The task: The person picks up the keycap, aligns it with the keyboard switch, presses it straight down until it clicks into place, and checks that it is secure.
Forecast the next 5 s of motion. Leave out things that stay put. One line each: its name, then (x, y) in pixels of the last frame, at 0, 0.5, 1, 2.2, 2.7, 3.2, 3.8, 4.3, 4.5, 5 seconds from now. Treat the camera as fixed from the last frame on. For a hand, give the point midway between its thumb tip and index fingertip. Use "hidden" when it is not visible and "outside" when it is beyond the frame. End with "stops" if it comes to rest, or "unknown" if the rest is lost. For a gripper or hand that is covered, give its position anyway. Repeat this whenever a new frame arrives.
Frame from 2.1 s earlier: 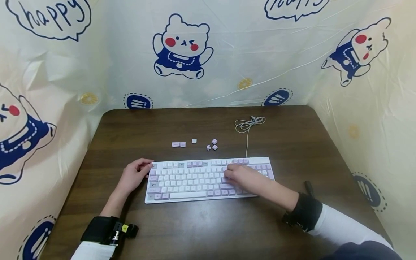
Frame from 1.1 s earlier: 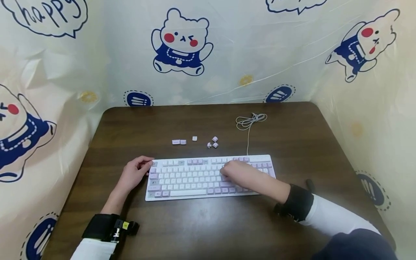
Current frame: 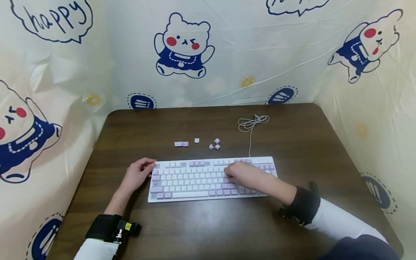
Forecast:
small purple keycap: (217, 147) (217, 147) (217, 147) (215, 147) (230, 155) hidden hidden hidden hidden hidden
right hand: (223, 180) (222, 161) (214, 148) (211, 148) (225, 157) (239, 181) stops

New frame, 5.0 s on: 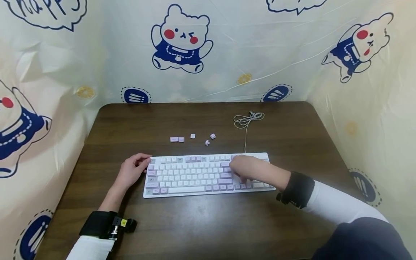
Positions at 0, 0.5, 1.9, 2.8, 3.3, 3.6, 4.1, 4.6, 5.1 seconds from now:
small purple keycap: (213, 136) (213, 136) (213, 136) (213, 136) (214, 139) (208, 138) (172, 145) (154, 159) (154, 161)
left hand: (144, 158) (143, 159) (143, 156) (207, 137) (210, 139) (203, 139) (167, 146) (149, 161) (148, 162)
right hand: (235, 180) (235, 179) (257, 154) stops

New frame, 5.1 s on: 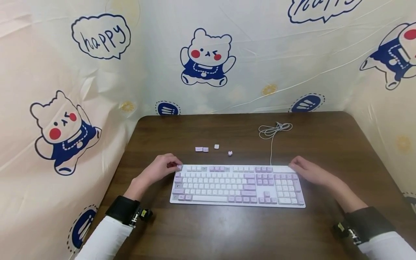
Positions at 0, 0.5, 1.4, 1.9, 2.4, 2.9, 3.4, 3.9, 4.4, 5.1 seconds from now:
left hand: (174, 168) (174, 167) (174, 171) (175, 171) (176, 169) (189, 159) (220, 155) (227, 156) (227, 157) (225, 160)

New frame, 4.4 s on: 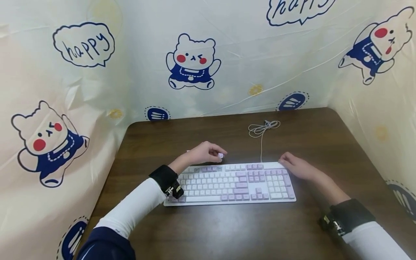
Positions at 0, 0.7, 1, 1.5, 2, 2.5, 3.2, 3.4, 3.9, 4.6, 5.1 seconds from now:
small white keycap: (220, 155) (219, 158) (218, 159) (219, 164) (219, 167) (220, 167) (223, 167) (224, 167) stops
left hand: (218, 158) (215, 161) (217, 162) (216, 165) (216, 168) (215, 169) (214, 171) (214, 170) (200, 150) (206, 149) (208, 154)

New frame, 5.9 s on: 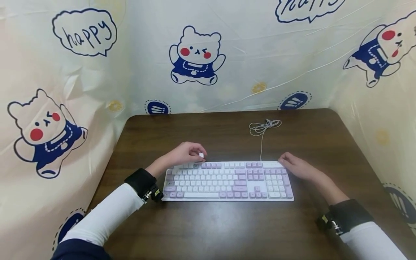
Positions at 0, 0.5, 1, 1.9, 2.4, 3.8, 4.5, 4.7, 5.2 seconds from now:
small white keycap: (202, 155) (196, 161) (196, 164) stops
wide purple keycap: (190, 148) (190, 148) (190, 148) (190, 148) (190, 148) (190, 148) (174, 158) (167, 171) (168, 181)
left hand: (199, 158) (192, 162) (190, 165) (190, 168) (189, 168) (184, 150) (167, 160) (160, 172) (159, 183)

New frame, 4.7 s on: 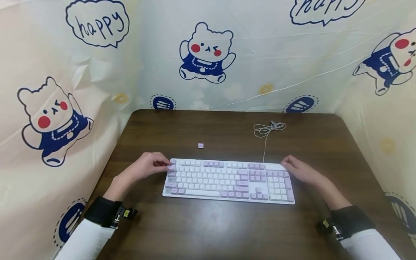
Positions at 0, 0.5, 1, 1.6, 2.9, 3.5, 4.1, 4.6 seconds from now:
wide purple keycap: (171, 168) (171, 178) stops
left hand: (164, 168) (162, 178) (163, 178) (161, 175) (163, 177) (163, 178) (163, 177) (171, 151)

